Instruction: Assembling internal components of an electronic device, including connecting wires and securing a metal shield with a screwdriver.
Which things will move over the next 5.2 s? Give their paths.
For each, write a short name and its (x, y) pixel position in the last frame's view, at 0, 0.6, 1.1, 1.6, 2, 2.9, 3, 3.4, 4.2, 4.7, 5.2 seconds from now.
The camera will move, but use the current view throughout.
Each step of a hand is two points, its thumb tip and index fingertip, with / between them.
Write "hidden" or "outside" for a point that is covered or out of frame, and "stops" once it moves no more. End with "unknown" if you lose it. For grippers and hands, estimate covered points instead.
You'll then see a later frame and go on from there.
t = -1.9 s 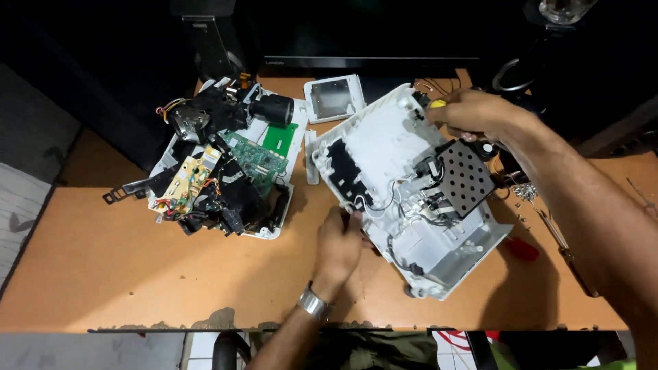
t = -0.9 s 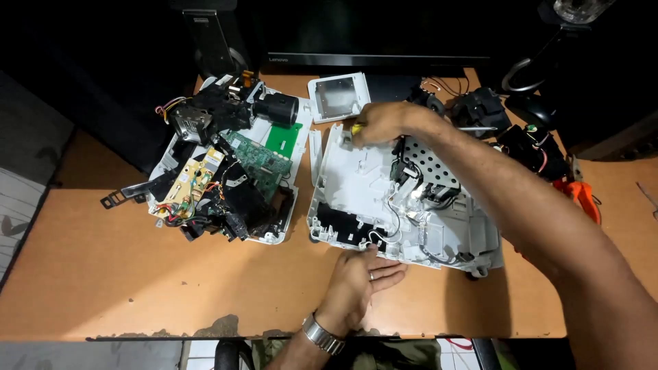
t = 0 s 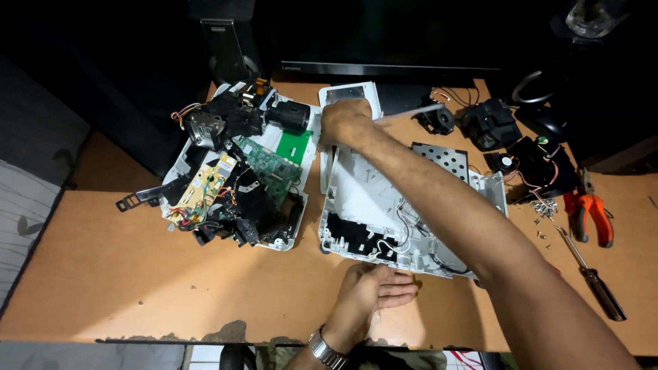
white plastic device casing: (403, 214) (407, 210) (407, 210) (407, 210) (407, 210) (414, 207) stops
yellow-handled screwdriver: (375, 120) (371, 120) (347, 59) (378, 76) (431, 105) (518, 216) (517, 214) (511, 206) (454, 170) stops
white plastic strip: (326, 168) (330, 162) (341, 98) (346, 105) (350, 110) (356, 107) stops
perforated metal shield module: (442, 164) (442, 164) (442, 164) (442, 164) (442, 164) (442, 164) (442, 164) (442, 164) (417, 153) (411, 153) (408, 157)
left hand: (390, 263)/(407, 276) (390, 268)/(408, 277) (389, 264)/(404, 278) (388, 264)/(401, 277) (391, 266)/(404, 284) (332, 233)/(329, 237) (342, 235)/(324, 209) (407, 206)/(393, 206) (392, 205)/(388, 205) (396, 211)/(393, 209) (398, 206)/(393, 207)
right hand: (318, 151)/(337, 135) (329, 133)/(327, 133) (336, 73)/(346, 75) (349, 110)/(347, 110) (378, 108)/(386, 94) (498, 219)/(503, 232) (497, 217)/(504, 232) (483, 205)/(502, 199) (431, 196)/(432, 144) (433, 194)/(436, 142) (428, 196)/(437, 144)

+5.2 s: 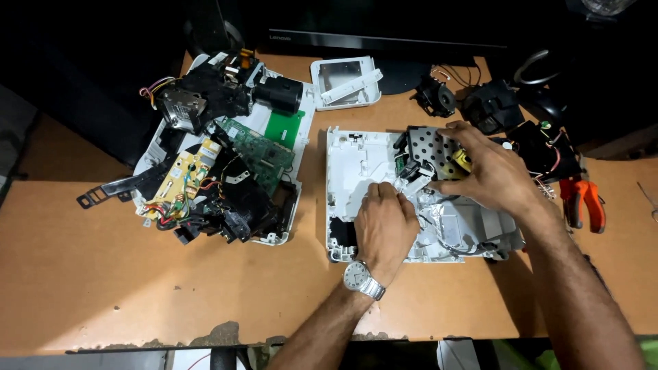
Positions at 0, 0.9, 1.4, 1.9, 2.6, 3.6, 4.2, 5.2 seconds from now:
yellow-handled screwdriver: (462, 160) (465, 143) (460, 149) (461, 149) (462, 149) (461, 149) (462, 150) outside
left hand: (399, 198)/(393, 198) (410, 205)/(407, 206) (412, 204)/(408, 206) (415, 197)/(418, 202) (410, 203)/(411, 203) (402, 217)/(411, 204) (422, 231)/(416, 202) outside
right hand: (432, 188)/(442, 130) (431, 157)/(435, 138) (435, 162)/(437, 142) (436, 161)/(435, 142) (437, 161)/(437, 141) (437, 159)/(438, 139) (438, 159)/(438, 137) (651, 141)/outside

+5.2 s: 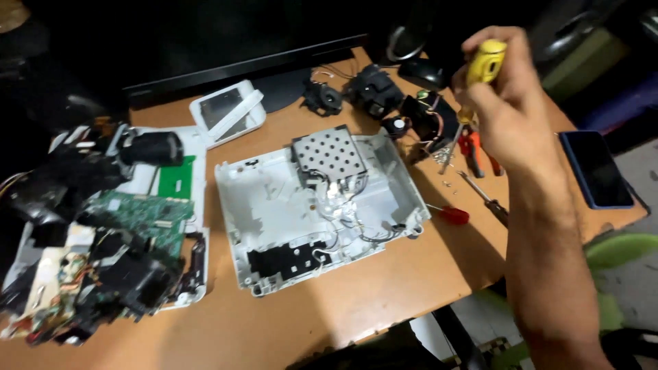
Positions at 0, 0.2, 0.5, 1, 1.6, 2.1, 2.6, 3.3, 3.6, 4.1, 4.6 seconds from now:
yellow-handled screwdriver: (476, 87) (547, 99) (589, 131) (569, 143) (559, 151) (560, 148) (562, 147) (560, 152) (549, 151) (560, 152) (564, 147)
right hand: (462, 95)/(471, 50) (537, 85)/(570, 60) (610, 112)/(637, 107) (598, 130)/(626, 130) (589, 137)/(611, 132) (593, 136)/(616, 134) (593, 136)/(616, 134) (590, 139)/(614, 135) (578, 138)/(609, 133) (594, 139)/(610, 135) (605, 136)/(617, 129)

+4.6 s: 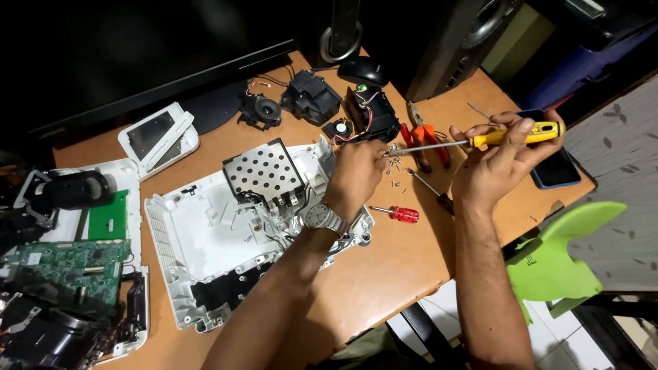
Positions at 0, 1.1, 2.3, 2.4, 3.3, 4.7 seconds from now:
yellow-handled screwdriver: (493, 137) (414, 153) (332, 164) (330, 163) (291, 160) (285, 150)
left hand: (385, 161)/(386, 153) (320, 222)/(318, 224) (262, 230)/(266, 231) (259, 231)/(266, 230) (262, 227)/(269, 225) (253, 234)/(269, 220)
right hand: (527, 122)/(541, 112) (437, 131)/(455, 105) (355, 157)/(363, 95) (353, 158)/(359, 90) (267, 208)/(249, 189) (271, 183)/(264, 175)

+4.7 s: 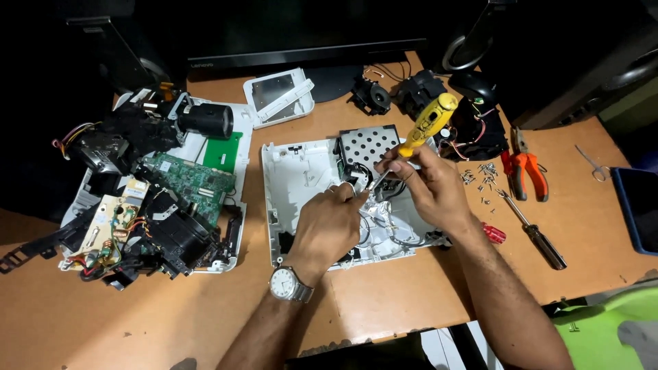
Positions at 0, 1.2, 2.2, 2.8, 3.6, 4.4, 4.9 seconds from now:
yellow-handled screwdriver: (418, 136) (399, 151) (416, 136) (402, 137) (403, 143) (625, 128) (580, 155)
left hand: (352, 205)/(365, 197) (350, 208)/(363, 197) (356, 215)/(367, 200) (355, 213)/(366, 199) (354, 212)/(368, 198) (364, 218)/(382, 198) (364, 219)/(383, 200)
right hand: (395, 162)/(388, 154) (380, 171)/(378, 167) (375, 171)/(379, 164) (380, 177)/(372, 173) (374, 175)/(380, 177) (566, 149)/(550, 160) (541, 175)/(536, 185)

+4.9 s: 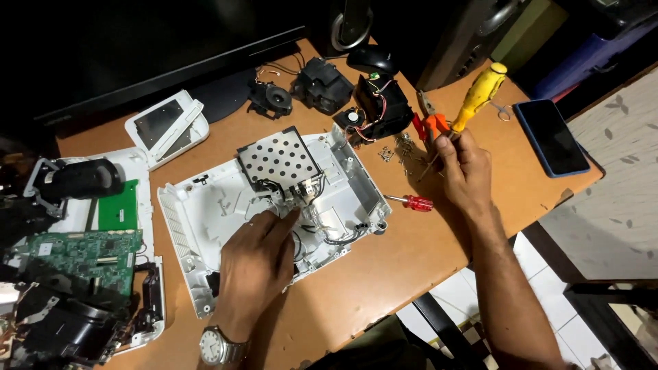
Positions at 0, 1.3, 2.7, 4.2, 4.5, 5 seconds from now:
yellow-handled screwdriver: (469, 111) (358, 104) (344, 129) (334, 127) stops
left hand: (283, 237)/(296, 211) (298, 218)/(296, 209) (298, 219)/(299, 219) (292, 221)/(294, 217) stops
right hand: (441, 139)/(441, 150) (323, 148)/(318, 158) (309, 180)/(300, 184) (308, 163)/(309, 164) stops

